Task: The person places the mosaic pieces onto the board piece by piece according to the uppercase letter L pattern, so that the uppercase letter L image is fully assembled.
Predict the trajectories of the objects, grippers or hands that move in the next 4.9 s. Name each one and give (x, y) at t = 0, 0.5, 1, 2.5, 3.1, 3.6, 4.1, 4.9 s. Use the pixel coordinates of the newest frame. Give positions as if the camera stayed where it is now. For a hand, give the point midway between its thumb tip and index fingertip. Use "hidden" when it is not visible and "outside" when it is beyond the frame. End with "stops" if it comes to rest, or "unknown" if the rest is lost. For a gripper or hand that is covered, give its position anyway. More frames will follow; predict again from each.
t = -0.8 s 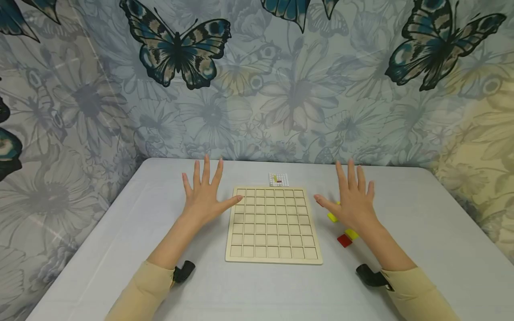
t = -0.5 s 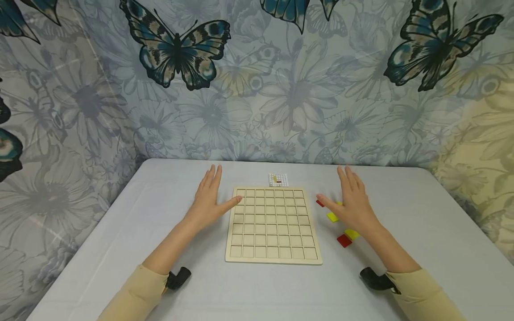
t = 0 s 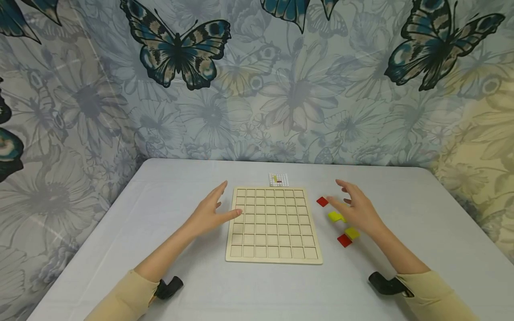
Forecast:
yellow square mosaic tile: (333, 217) (333, 217) (333, 217) (328, 216) (307, 210) (278, 202) (265, 200) (261, 199)
left hand: (240, 195) (244, 215) (245, 224) unknown
right hand: (340, 190) (341, 201) (339, 213) (336, 216) (314, 210) (286, 203) (273, 202) (268, 200)

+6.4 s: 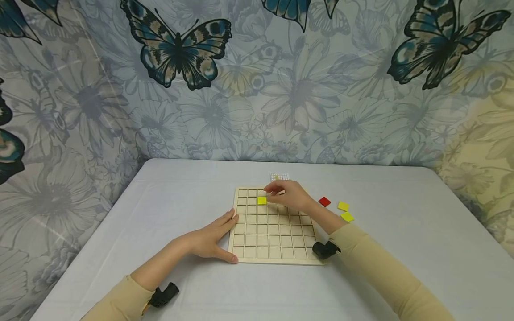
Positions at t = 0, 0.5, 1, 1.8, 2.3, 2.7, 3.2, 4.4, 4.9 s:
yellow square mosaic tile: (347, 217) (347, 217) (347, 217) (347, 217) (343, 217) (340, 218) (339, 218) (313, 217) (295, 218)
right hand: (273, 196) (293, 186) (318, 187) (351, 214) (349, 219) (347, 219) (348, 218) (321, 219) (304, 220)

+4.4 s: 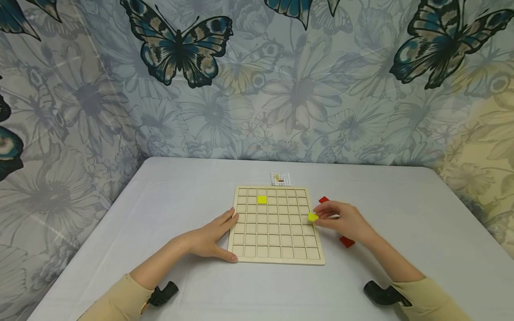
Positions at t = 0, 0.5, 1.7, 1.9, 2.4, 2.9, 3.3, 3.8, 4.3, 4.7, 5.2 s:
yellow square mosaic tile: (313, 217) (296, 218) (266, 212) (264, 211) stops
right hand: (321, 219) (305, 220) (273, 214) (272, 213) (271, 212) (271, 211) (272, 209) (293, 203) (321, 197) (339, 196) (350, 202)

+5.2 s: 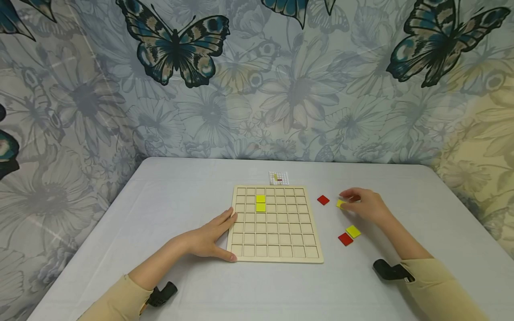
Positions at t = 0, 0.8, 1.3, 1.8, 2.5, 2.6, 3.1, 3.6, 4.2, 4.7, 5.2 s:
yellow square mosaic tile: (341, 204) (341, 203) (326, 204) (302, 208) (276, 214) (273, 215) (264, 217) stops
right hand: (348, 201) (349, 205) (334, 205) (310, 209) (284, 216) (281, 217) (271, 221) (269, 221) (267, 220) (268, 219) (279, 218)

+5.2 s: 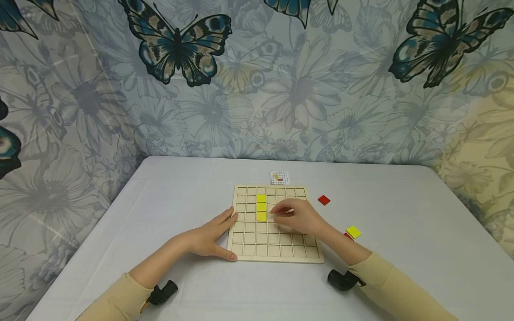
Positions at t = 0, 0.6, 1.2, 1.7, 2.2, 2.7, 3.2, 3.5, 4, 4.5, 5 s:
yellow square mosaic tile: (354, 232) (354, 232) (354, 232) (354, 232) (351, 230) (351, 230) (350, 229) (349, 230) (343, 228) (329, 228) (312, 229)
right hand: (280, 218) (314, 221) (345, 225) (358, 233) (356, 231) (357, 231) (358, 232) (357, 231) (349, 227) (336, 228) (320, 230)

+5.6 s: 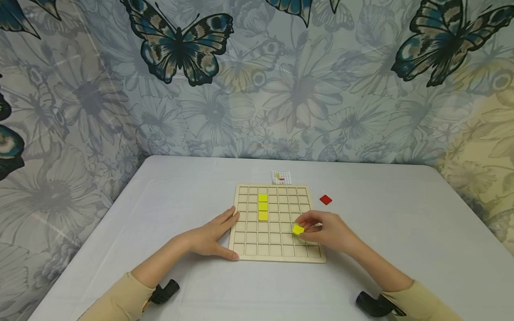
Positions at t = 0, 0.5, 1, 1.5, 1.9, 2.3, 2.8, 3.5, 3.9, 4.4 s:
yellow square mosaic tile: (298, 229) (284, 229) (271, 229) (265, 227) stops
right hand: (305, 232) (293, 232) (278, 232) (271, 230) (270, 228) (269, 228) (269, 229) (285, 226) (302, 226) (320, 226)

